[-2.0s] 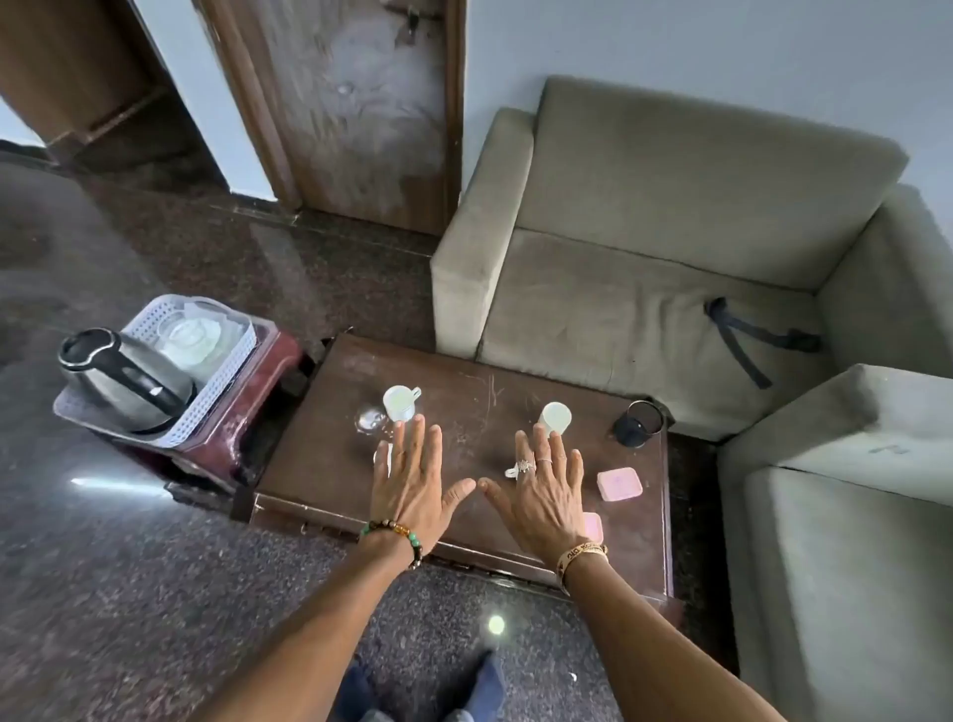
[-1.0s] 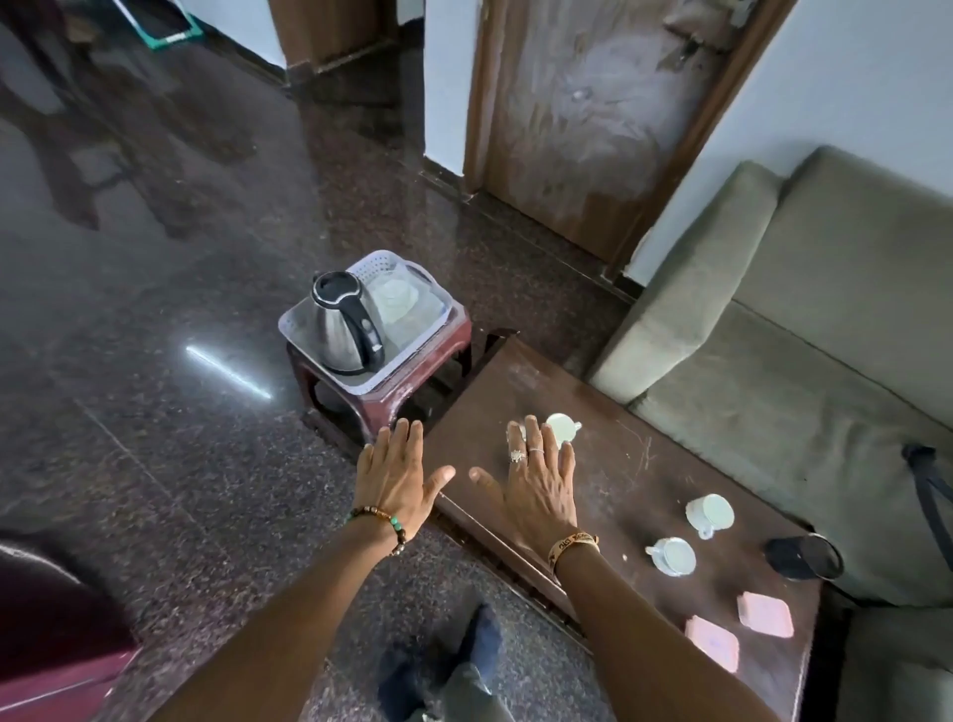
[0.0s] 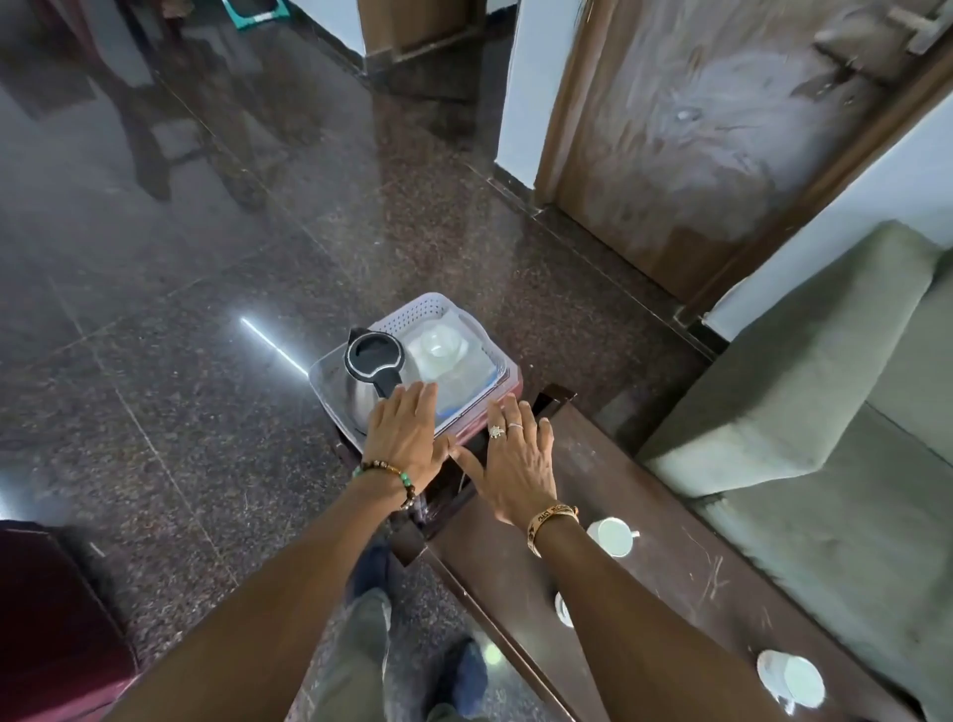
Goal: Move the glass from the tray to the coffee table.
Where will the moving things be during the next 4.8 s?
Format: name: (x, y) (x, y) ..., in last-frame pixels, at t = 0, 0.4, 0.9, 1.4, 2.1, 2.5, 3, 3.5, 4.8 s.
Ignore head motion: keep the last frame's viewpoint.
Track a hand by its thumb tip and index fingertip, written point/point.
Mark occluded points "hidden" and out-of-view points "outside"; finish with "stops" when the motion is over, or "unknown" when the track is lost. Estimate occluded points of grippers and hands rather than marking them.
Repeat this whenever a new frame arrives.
clear drinking glass: (436, 347) (436, 347) (436, 347) (441, 345) (458, 327) (499, 333) (610, 424) (680, 556) (831, 719)
left hand: (450, 440)/(431, 388) (438, 347)/(438, 303) (419, 327)/(421, 295) (415, 346)/(432, 318) (431, 339)/(456, 307) (474, 357)/(499, 312) (582, 458)/(599, 395) (648, 596)/(672, 536) (795, 721)/(807, 687)
right hand: (456, 440)/(496, 399) (449, 369)/(490, 339) (434, 353)/(476, 312) (432, 367)/(464, 323) (443, 343)/(475, 310) (487, 362)/(518, 319) (588, 464)/(637, 406) (646, 592)/(713, 542) outside/(857, 714)

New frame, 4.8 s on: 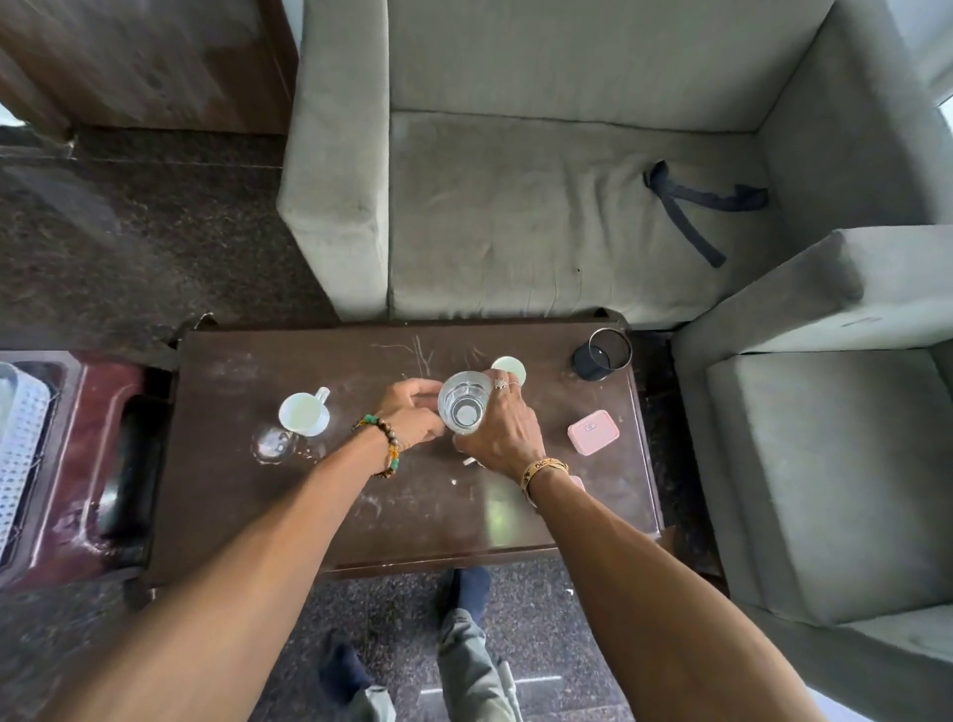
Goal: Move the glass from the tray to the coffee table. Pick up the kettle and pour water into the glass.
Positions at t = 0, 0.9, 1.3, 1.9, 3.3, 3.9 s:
clear drinking glass: (466, 403) (429, 379) stops
left hand: (436, 435)/(444, 396) (414, 411)/(412, 370) (414, 412)/(413, 372) (374, 385)/(367, 355) outside outside
right hand: (454, 436)/(484, 381) (417, 404)/(436, 362) (417, 401)/(439, 362) (381, 384)/(419, 312) outside outside

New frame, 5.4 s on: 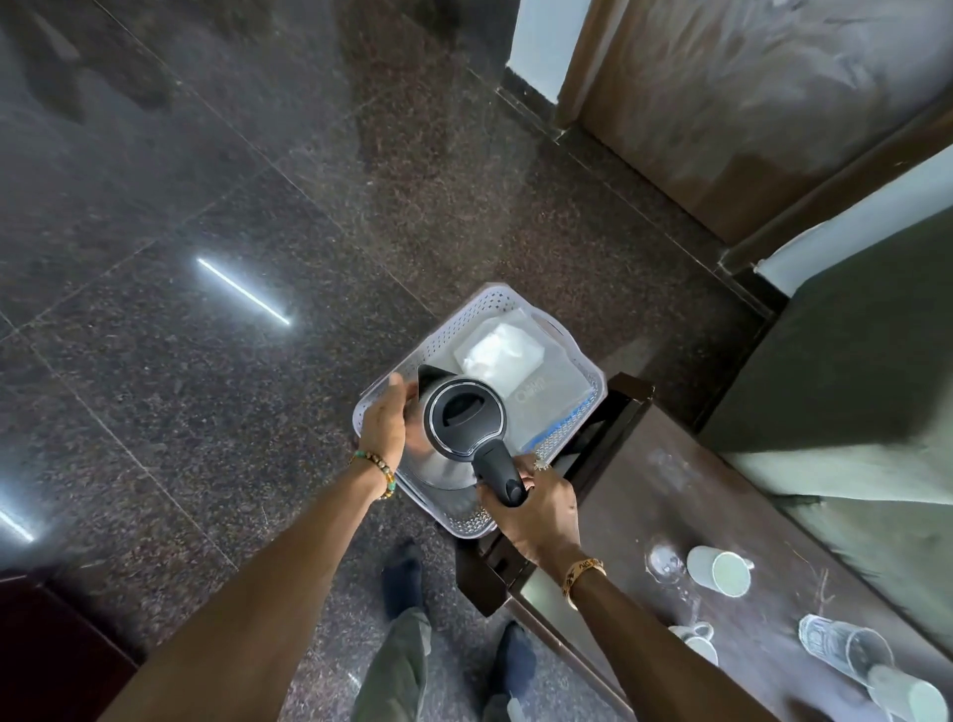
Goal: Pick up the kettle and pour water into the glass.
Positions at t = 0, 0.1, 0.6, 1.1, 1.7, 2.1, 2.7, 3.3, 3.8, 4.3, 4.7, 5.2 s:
steel kettle with black lid and handle: (456, 429) (457, 429) (459, 430) (551, 439) (797, 615) outside outside outside outside outside outside outside
left hand: (400, 373)/(434, 391) (404, 372)/(437, 382) (418, 368)/(447, 395) (555, 376)/(577, 392) outside outside outside outside outside outside outside outside
right hand: (483, 487)/(502, 479) (478, 484)/(506, 491) (489, 500)/(508, 509) (690, 663)/(711, 674) outside outside outside outside outside outside outside outside

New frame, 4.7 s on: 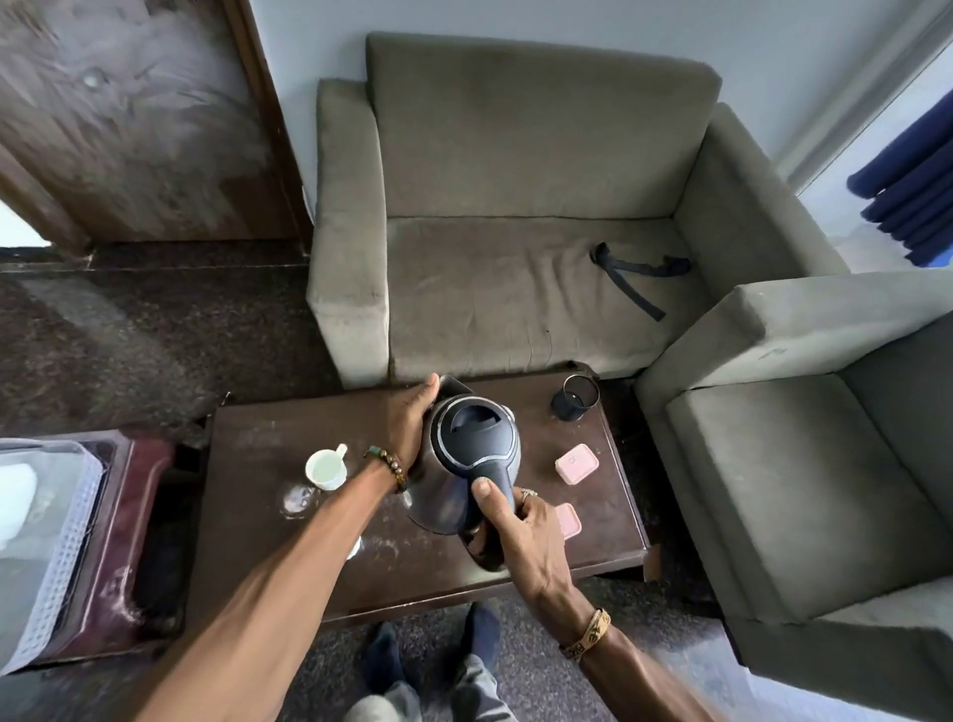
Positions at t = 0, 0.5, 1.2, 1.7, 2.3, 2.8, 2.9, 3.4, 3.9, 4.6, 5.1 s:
steel kettle with black lid and handle: (465, 462) (471, 484) (464, 477) (456, 470) (447, 471) (441, 472) stops
left hand: (438, 385)/(457, 398) (452, 416)/(462, 441) (441, 424)/(455, 435) (431, 431)/(448, 429) (433, 436)/(440, 444) (426, 443)/(429, 448) (428, 440)/(432, 448) (429, 447)/(430, 456) stops
right hand: (472, 480)/(487, 539) (505, 445)/(453, 511) (495, 462)/(470, 519) (474, 459)/(457, 499) (460, 428)/(447, 475) (453, 417)/(445, 460) (453, 414)/(443, 457) (455, 413)/(440, 453) (450, 407)/(437, 448) (451, 406)/(440, 452) (454, 403)/(439, 444)

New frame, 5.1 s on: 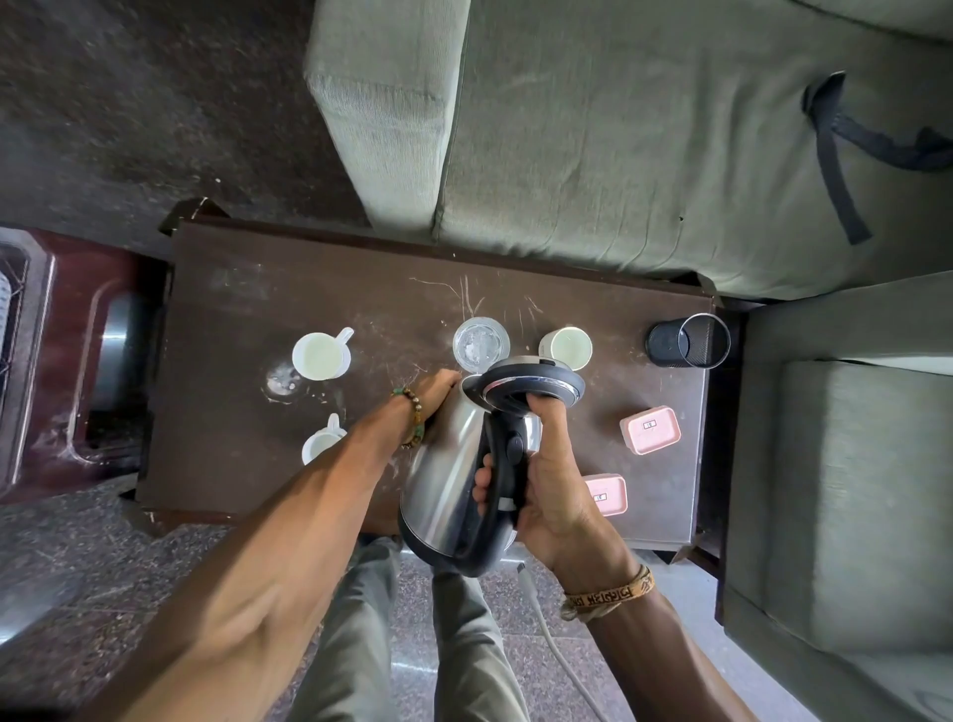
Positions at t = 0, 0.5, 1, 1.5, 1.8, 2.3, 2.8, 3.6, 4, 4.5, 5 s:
steel kettle with black lid and handle: (466, 463) (464, 463) (463, 466) (465, 468) (470, 461) (481, 457) (487, 475) (96, 600) outside outside outside
left hand: (466, 384)/(466, 397) (466, 384)/(463, 397) (462, 386)/(457, 399) (460, 381)/(453, 396) (463, 375)/(457, 389) (468, 377)/(488, 384) (466, 401)/(493, 374) outside outside outside outside
right hand: (524, 389)/(480, 446) (524, 390)/(478, 444) (520, 395)/(477, 449) (524, 402)/(477, 456) (525, 406)/(472, 462) (538, 453)/(463, 490) (540, 524)/(468, 568) outside outside outside outside

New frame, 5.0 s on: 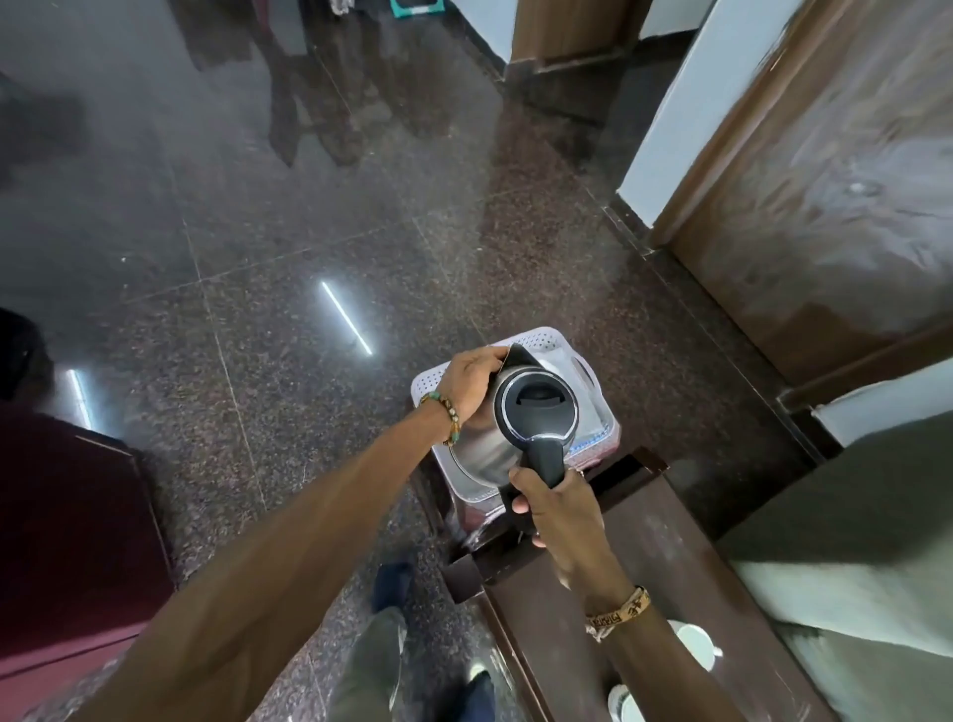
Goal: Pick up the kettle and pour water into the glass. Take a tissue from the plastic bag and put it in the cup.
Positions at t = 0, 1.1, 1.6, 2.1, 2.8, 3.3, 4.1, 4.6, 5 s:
steel kettle with black lid and handle: (515, 421) (480, 394) stops
clear plastic bag of tissues: (575, 390) (575, 390) (575, 390) (575, 390) (575, 390) (575, 390) (575, 390) (550, 402) (550, 404)
left hand: (495, 368)/(524, 360) (459, 356)/(480, 349) (459, 356)/(469, 352) (512, 327)/(508, 329) (654, 456)/(665, 436) (622, 453)/(633, 433) (570, 376)/(558, 364) (562, 362)/(556, 343) (560, 357)/(552, 355)
right hand: (513, 472)/(526, 495) (468, 423)/(476, 437) (468, 426)/(479, 435) (538, 399)/(577, 404) (685, 470)/(737, 478) (667, 456)/(705, 460) (585, 406)/(593, 414) (580, 413)/(587, 423) (578, 415)/(581, 412)

